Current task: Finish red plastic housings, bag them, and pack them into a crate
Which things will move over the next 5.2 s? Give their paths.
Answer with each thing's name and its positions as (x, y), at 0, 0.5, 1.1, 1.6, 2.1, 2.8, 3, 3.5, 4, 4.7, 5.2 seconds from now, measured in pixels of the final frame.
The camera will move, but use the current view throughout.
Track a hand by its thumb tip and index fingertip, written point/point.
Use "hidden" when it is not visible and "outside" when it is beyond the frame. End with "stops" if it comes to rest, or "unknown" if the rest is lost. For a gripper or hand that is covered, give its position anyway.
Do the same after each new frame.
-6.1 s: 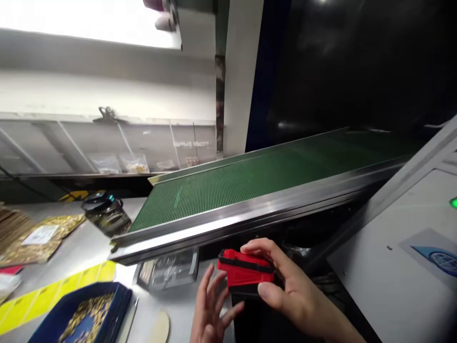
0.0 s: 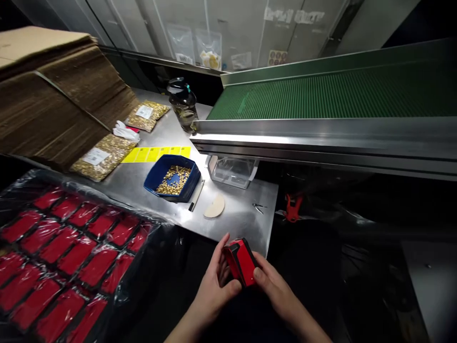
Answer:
red plastic housing with black trim: (241, 262) (256, 265) (250, 267) (250, 269) (250, 269) (258, 282) (248, 274) (250, 269) (254, 273) (269, 276) (267, 280)
left hand: (235, 284)/(229, 236) (258, 271)/(249, 240) (226, 243)/(242, 240) (233, 250)/(245, 243) (234, 247)/(242, 245) (253, 281)/(258, 252) (237, 267)/(250, 251) (239, 261)/(247, 246) (246, 270)/(247, 244) (250, 267)/(261, 261) (242, 261)/(261, 256)
right hand: (254, 268)/(242, 254) (261, 280)/(258, 255) (256, 276)/(252, 259) (259, 279)/(252, 258) (257, 297)/(251, 256) (268, 245)/(278, 288) (267, 246)/(267, 278) (265, 261)/(261, 249) (253, 279)/(254, 244) (274, 254)/(270, 259) (287, 258)/(278, 267)

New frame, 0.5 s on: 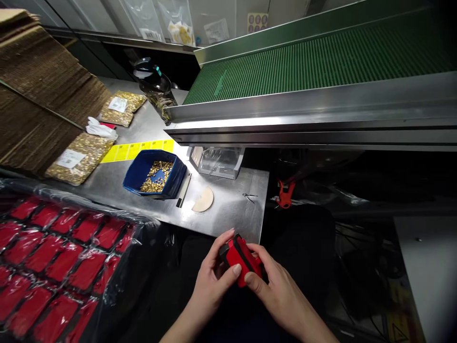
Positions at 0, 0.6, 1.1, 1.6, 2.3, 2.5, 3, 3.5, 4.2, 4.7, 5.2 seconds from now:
red plastic housing with black trim: (241, 260) (234, 262) (234, 264) (236, 264) (241, 278) (234, 269) (235, 264) (239, 268) (256, 268) (251, 274) (241, 286)
left hand: (240, 267)/(233, 234) (208, 241)/(228, 234) (215, 248)/(230, 237) (217, 244)/(228, 240) (233, 280)/(243, 246) (221, 264)/(236, 245) (223, 258)/(234, 240) (228, 267)/(233, 238) (233, 263)/(249, 253) (225, 258)/(247, 249) (221, 266)/(244, 265)
right hand: (244, 275)/(245, 248) (240, 272)/(238, 253) (243, 274)/(239, 251) (244, 290)/(237, 250) (251, 238)/(263, 280) (251, 240)/(253, 270) (249, 256)/(247, 242) (238, 274)/(239, 238) (261, 245)/(259, 250) (272, 250)/(264, 260) (267, 276)/(254, 244)

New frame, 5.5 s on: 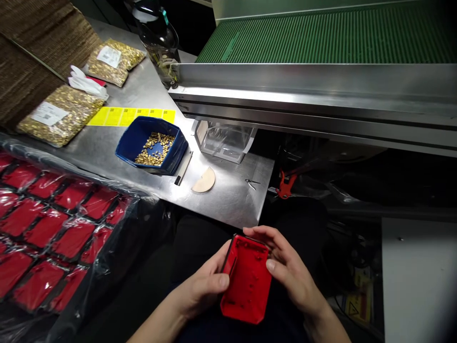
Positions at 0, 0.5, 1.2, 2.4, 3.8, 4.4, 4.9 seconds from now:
red plastic housing with black trim: (246, 279) (239, 289) (252, 316) (253, 312) (250, 306) (244, 316) (246, 307)
small metal nail clipper: (251, 182) (251, 182) (251, 182) (251, 182) (251, 182) (254, 185) (264, 231)
left hand: (230, 281)/(251, 243) (231, 312)/(258, 246) (247, 304)/(269, 288) (248, 294)/(264, 284) (244, 293)/(262, 277) (228, 317)/(255, 264) (239, 307)/(250, 258)
right hand: (266, 260)/(256, 231) (252, 277)/(242, 249) (255, 246)/(247, 268) (266, 252)/(261, 275) (279, 255)/(259, 262) (253, 188)/(255, 184) (264, 235)/(261, 228)

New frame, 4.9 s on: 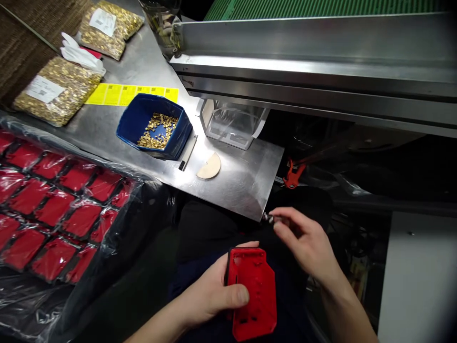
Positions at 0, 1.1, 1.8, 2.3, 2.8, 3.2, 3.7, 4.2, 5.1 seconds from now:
red plastic housing with black trim: (251, 293) (259, 302) (257, 300) (256, 300) (246, 299) (233, 243) (213, 253) (193, 268) (217, 269)
small metal nail clipper: (272, 219) (257, 268) (254, 266) (268, 191) (249, 178) stops
beige half-round pad: (209, 168) (209, 168) (209, 168) (209, 168) (209, 168) (209, 168) (209, 168) (205, 170) (220, 278)
left hand: (246, 294)/(255, 245) (266, 306)/(259, 246) (258, 295)/(260, 248) outside/(254, 242) outside/(257, 250) (224, 246)/(231, 211) (195, 224)/(222, 217) (178, 239)/(202, 235) (211, 233)/(227, 233)
right hand: (271, 224)/(268, 216) (265, 277)/(258, 278) (264, 277)/(254, 266) (262, 196)/(266, 189) (248, 179)/(250, 178) (254, 248)/(250, 232) (227, 225)/(233, 246) (215, 174)/(205, 165) (226, 288)/(234, 286)

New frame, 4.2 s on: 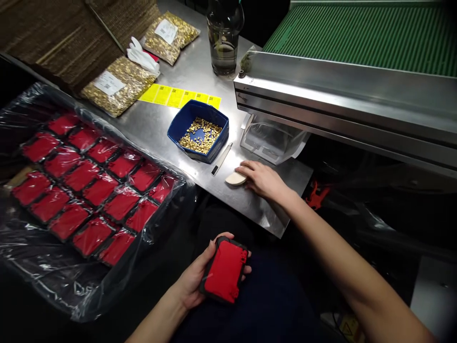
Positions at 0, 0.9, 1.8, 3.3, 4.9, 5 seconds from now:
red plastic housing with black trim: (226, 271) (245, 276) (238, 277) (236, 275) (233, 257) (232, 253)
beige half-round pad: (237, 176) (248, 286) (253, 269) (247, 271) (253, 237) (266, 244)
left hand: (215, 239)/(232, 239) (243, 239)/(253, 242) (239, 244)/(248, 251) (233, 243)/(241, 247) (224, 232)/(237, 241) (221, 231)/(236, 240)
right hand: (247, 182)/(238, 172) (256, 297)/(261, 297) (251, 290)/(260, 291) (252, 281)/(258, 284) (254, 249)/(255, 249) (259, 245)/(259, 247)

